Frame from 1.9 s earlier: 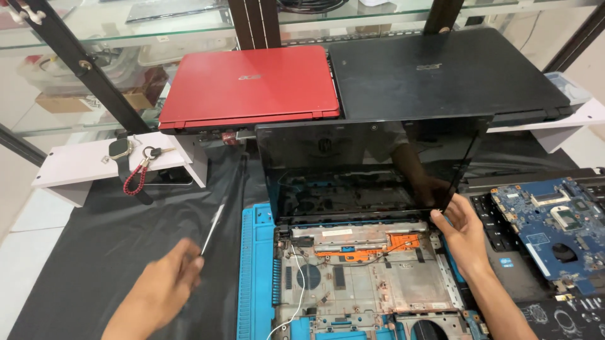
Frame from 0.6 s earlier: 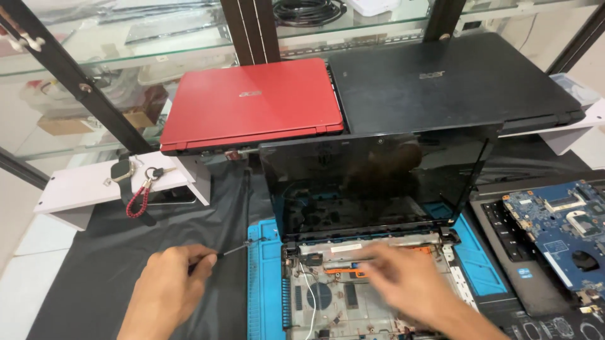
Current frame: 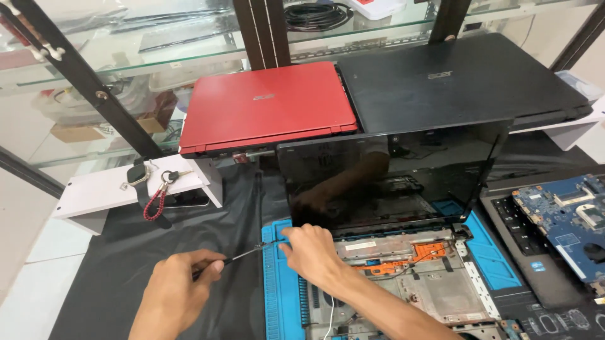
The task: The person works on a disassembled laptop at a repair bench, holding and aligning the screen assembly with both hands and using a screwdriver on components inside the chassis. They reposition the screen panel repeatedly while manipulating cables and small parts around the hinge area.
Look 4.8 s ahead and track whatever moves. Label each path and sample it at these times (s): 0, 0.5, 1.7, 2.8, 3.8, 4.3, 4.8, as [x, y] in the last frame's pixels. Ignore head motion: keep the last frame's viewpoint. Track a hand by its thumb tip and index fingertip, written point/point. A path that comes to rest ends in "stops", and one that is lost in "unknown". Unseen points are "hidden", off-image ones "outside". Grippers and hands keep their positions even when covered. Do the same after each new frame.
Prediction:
black-handled screwdriver: [223, 262] [220, 261] [251, 266] [303, 251] [340, 239] [410, 245] [489, 223]
disassembled laptop's hinged screen: [388, 181] [388, 181] [388, 181] [388, 181] [388, 181] [384, 186] [384, 201]
left hand: [220, 262]/[219, 259] [216, 261]/[216, 259] [248, 267]/[247, 256] [295, 247]/[285, 237] [335, 238]/[323, 231] [399, 248]/[391, 238] [505, 224]/[484, 217]
right hand: [283, 247]/[284, 234] [280, 246]/[288, 247] [314, 256]/[313, 249] [354, 260]/[359, 253] [500, 174]/[527, 149] [484, 192]/[491, 168] [492, 203]/[486, 168]

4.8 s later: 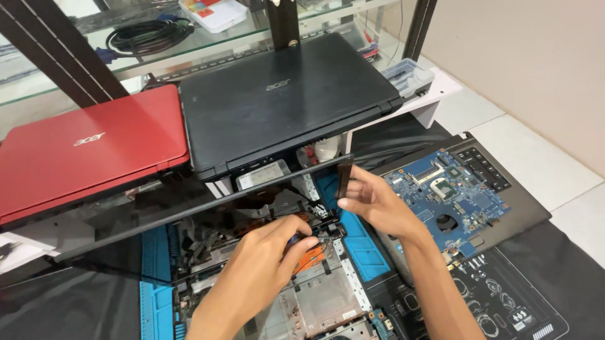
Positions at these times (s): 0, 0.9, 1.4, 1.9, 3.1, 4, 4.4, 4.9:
black-handled screwdriver: [304, 241] [326, 224] hidden hidden hidden hidden [213, 301] [171, 328]
disassembled laptop's hinged screen: [236, 227] [235, 227] [234, 226] [232, 228] [233, 227] [237, 225] [238, 224] [210, 236]
left hand: [314, 241]/[303, 234] [316, 238]/[323, 225] [340, 237]/[337, 217] [345, 233]/[345, 223] [340, 237]/[339, 220] [268, 271]/[274, 249] [184, 308]/[186, 302] outside/[153, 321]
right hand: [339, 205]/[329, 171] [340, 205]/[328, 186] [341, 205]/[327, 185] [348, 209]/[337, 193] [349, 211]/[332, 191] [341, 209]/[334, 192] [341, 201]/[339, 169] [326, 226]/[331, 222]

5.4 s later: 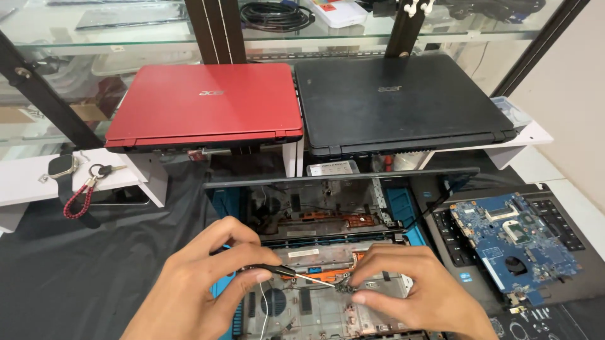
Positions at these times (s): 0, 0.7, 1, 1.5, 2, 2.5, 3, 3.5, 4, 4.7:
black-handled screwdriver: [289, 272] [284, 282] [284, 282] [282, 282] [289, 280] [294, 280] [290, 282] [289, 289] stops
left hand: [267, 279]/[272, 263] [260, 290]/[261, 276] [259, 286]/[260, 274] [258, 282]/[258, 275] [266, 283]/[264, 270] [272, 279]/[265, 275] [266, 273]/[253, 277] [267, 288]/[252, 288] [260, 294]/[248, 289] [266, 295]/[252, 286]
right hand: [357, 302]/[358, 286] [367, 299]/[373, 291] [365, 301]/[368, 291] [365, 300]/[357, 285] [354, 303]/[350, 285] [346, 298]/[350, 282] [346, 301]/[349, 279] [349, 301]/[352, 284] [344, 302]/[351, 284] [352, 285]/[356, 274]

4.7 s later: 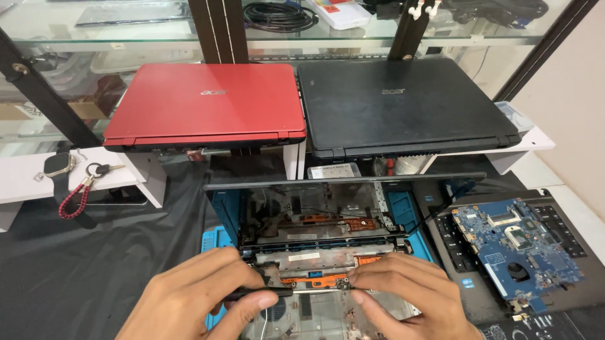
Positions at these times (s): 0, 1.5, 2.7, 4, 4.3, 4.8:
black-handled screwdriver: [288, 292] [286, 270] [276, 274] [276, 264] [275, 261] [308, 248]
left hand: [268, 301]/[253, 291] [267, 280]/[252, 271] [251, 282]/[239, 276] [242, 268]/[248, 245] [245, 254]/[246, 234] [294, 237]/[298, 223]
right hand: [355, 292]/[360, 280] [372, 259]/[372, 256] [363, 264]/[366, 256] [355, 271]/[358, 257] [347, 277]/[350, 267] [497, 192]/[527, 186]

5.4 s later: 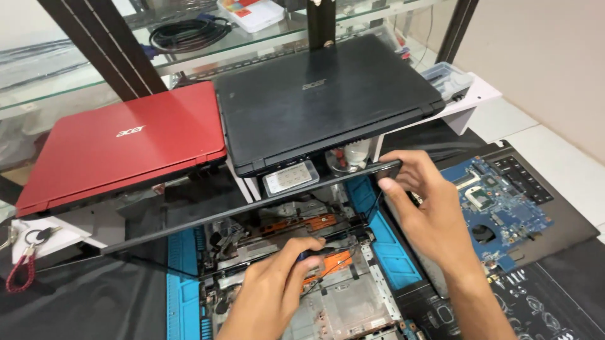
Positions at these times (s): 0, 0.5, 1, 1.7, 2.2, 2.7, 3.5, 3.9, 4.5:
black-handled screwdriver: [320, 251] [344, 232] [348, 228] [362, 225] hidden hidden hidden hidden hidden
left hand: [314, 261]/[316, 244] [340, 245]/[337, 231] [347, 237]/[342, 229] [358, 233]/[354, 227] [359, 258]/[369, 239] [369, 237]/[358, 236] [360, 243]/[358, 235] [370, 248]/[365, 239] [366, 250]/[359, 240]

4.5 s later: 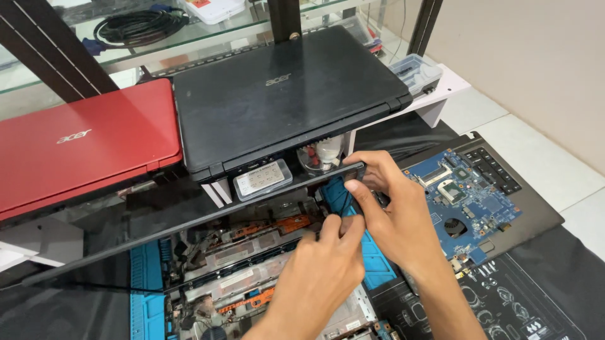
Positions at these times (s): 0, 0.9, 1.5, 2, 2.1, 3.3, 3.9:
left hand: [333, 255]/[326, 245] [326, 256]/[321, 243] [342, 258]/[338, 250] [340, 257]/[337, 249] [325, 248]/[320, 242] [334, 253]/[328, 244] [340, 256]/[336, 244]

